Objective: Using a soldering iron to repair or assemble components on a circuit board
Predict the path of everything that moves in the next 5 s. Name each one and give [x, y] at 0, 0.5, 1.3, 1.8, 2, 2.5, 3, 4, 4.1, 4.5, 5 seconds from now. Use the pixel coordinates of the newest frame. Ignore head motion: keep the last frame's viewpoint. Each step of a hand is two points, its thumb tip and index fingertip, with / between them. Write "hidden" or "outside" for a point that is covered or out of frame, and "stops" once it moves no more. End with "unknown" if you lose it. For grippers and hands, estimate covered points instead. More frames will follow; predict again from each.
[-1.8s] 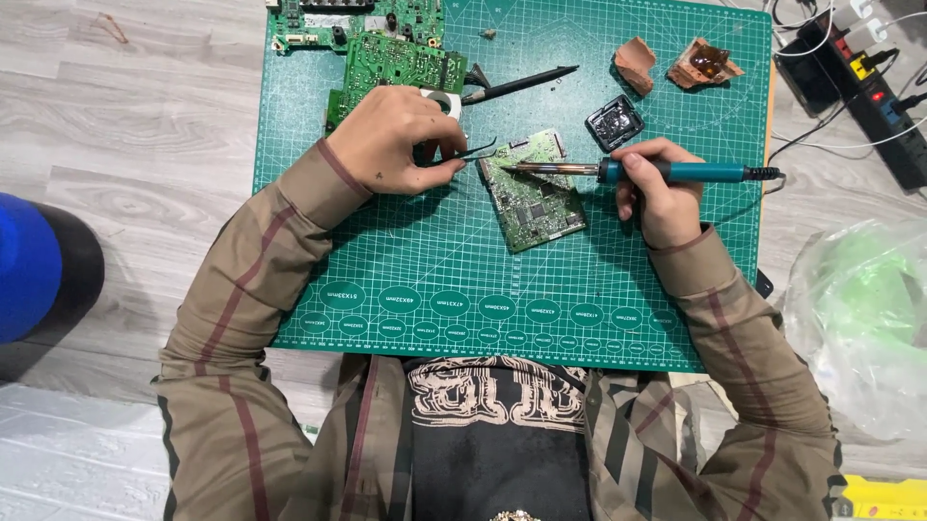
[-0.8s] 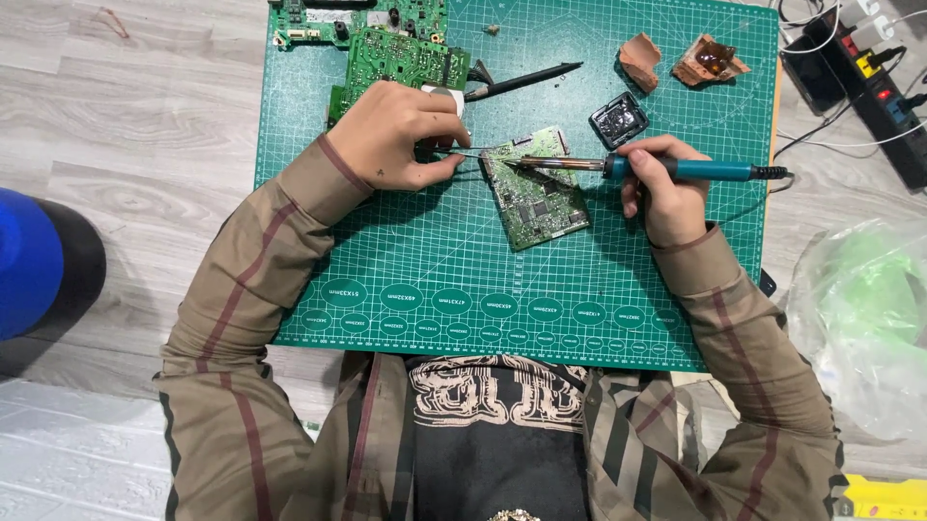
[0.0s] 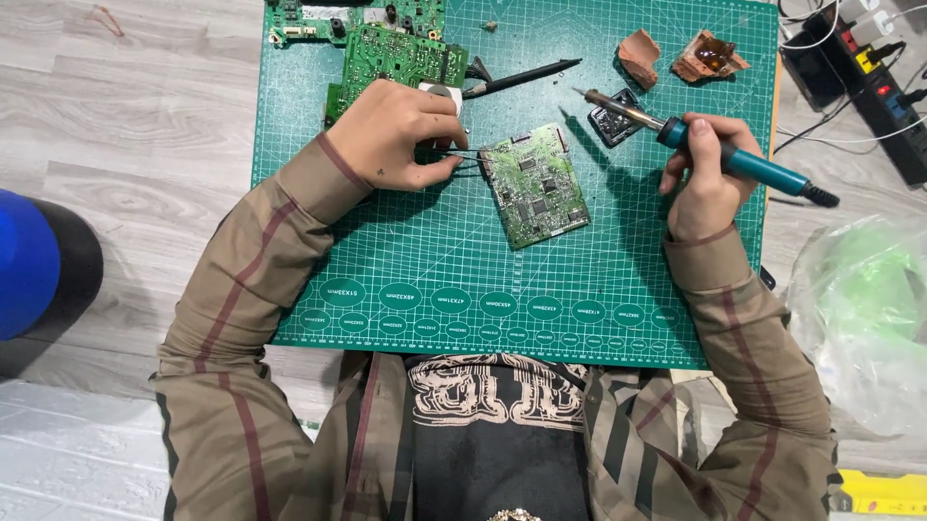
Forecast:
teal-handled soldering iron: [698, 143] [698, 145] [641, 165] [639, 167] [639, 167] [637, 167] [638, 166] [628, 170] stops
curved metal tweezers: [455, 153] [455, 153] [460, 138] [460, 138] [460, 138] [460, 139] [461, 140] [461, 115] [461, 114] [460, 111] [451, 127]
left hand: [453, 156]/[457, 148] [454, 156]/[458, 149] [456, 138]/[458, 129] [456, 138]/[460, 130] [458, 137]/[460, 131] [456, 141]/[459, 133] [456, 140]/[459, 134] [455, 115]/[453, 107] [456, 114]/[452, 107] [454, 115]/[477, 93] [445, 128]/[472, 117]
right hand: [703, 123]/[696, 123] [708, 124]/[697, 126] [634, 153]/[630, 151] [631, 155]/[626, 151] [629, 155]/[625, 150] [631, 154]/[625, 149] [632, 153]/[626, 148] [614, 167]/[608, 153] stops

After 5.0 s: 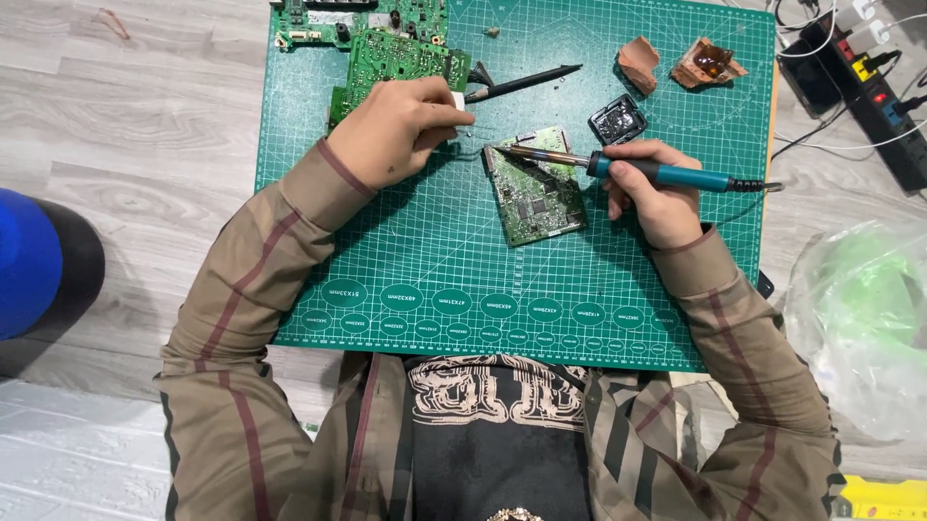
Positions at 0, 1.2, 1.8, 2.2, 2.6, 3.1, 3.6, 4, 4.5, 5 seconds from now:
teal-handled soldering iron: [629, 169] [627, 171] [625, 173] [599, 214] [580, 233] [575, 237] [576, 237] [574, 235] [574, 239] [562, 246]
curved metal tweezers: [452, 127] [462, 147] stops
left hand: [446, 128]/[473, 117] [462, 147]/[465, 145] [467, 145]/[468, 147] [468, 150]/[470, 150] [467, 150]/[469, 151] stops
right hand: [614, 166]/[609, 154] [613, 168]/[605, 152] [609, 173]/[603, 156] [582, 214]/[578, 204] [568, 231]/[562, 223] [563, 233]/[557, 223] [563, 233]/[556, 223] [561, 233]/[556, 223] [561, 236]/[553, 227] [551, 240]/[543, 231]

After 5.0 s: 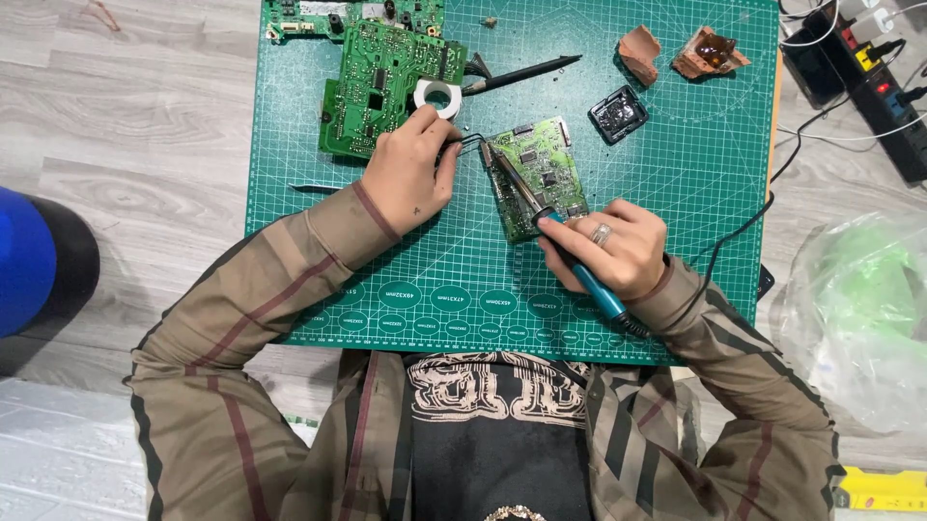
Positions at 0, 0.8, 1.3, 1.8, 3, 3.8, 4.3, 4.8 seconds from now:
teal-handled soldering iron: [561, 239] [555, 243] [559, 244] [577, 242] [584, 222] [642, 185] [665, 175] [645, 179]
right hand: [550, 233]/[542, 223] [543, 240]/[534, 225] [546, 238]/[541, 223] [561, 235]/[555, 223] [576, 219]/[571, 205] [625, 174]/[625, 161] [647, 166]/[653, 144] [624, 172]/[631, 147]

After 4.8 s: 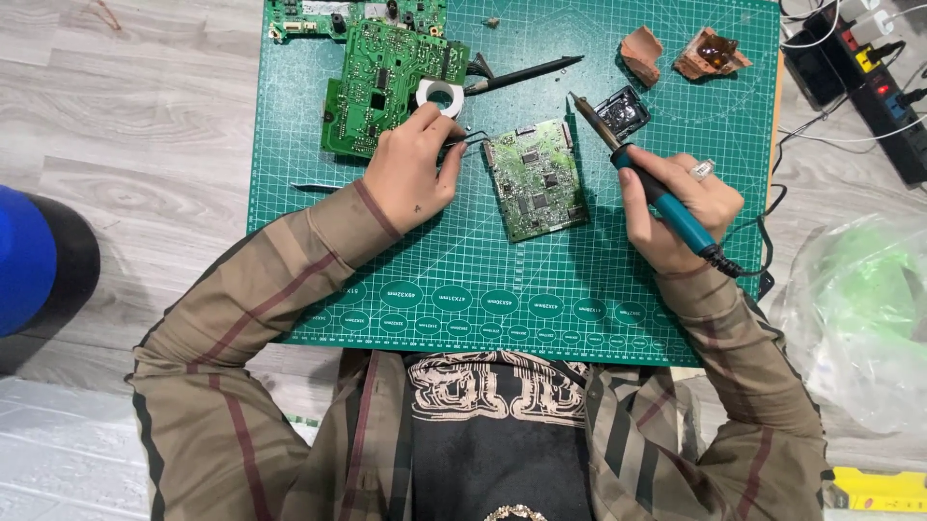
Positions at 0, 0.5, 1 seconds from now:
curved metal tweezers: [461, 139] [485, 117] [523, 105]
left hand: [457, 146]/[458, 137] [496, 113]/[501, 94] [520, 105]/[523, 88]
right hand: [625, 173]/[632, 148] [646, 174]/[647, 154] [642, 175]/[647, 155]

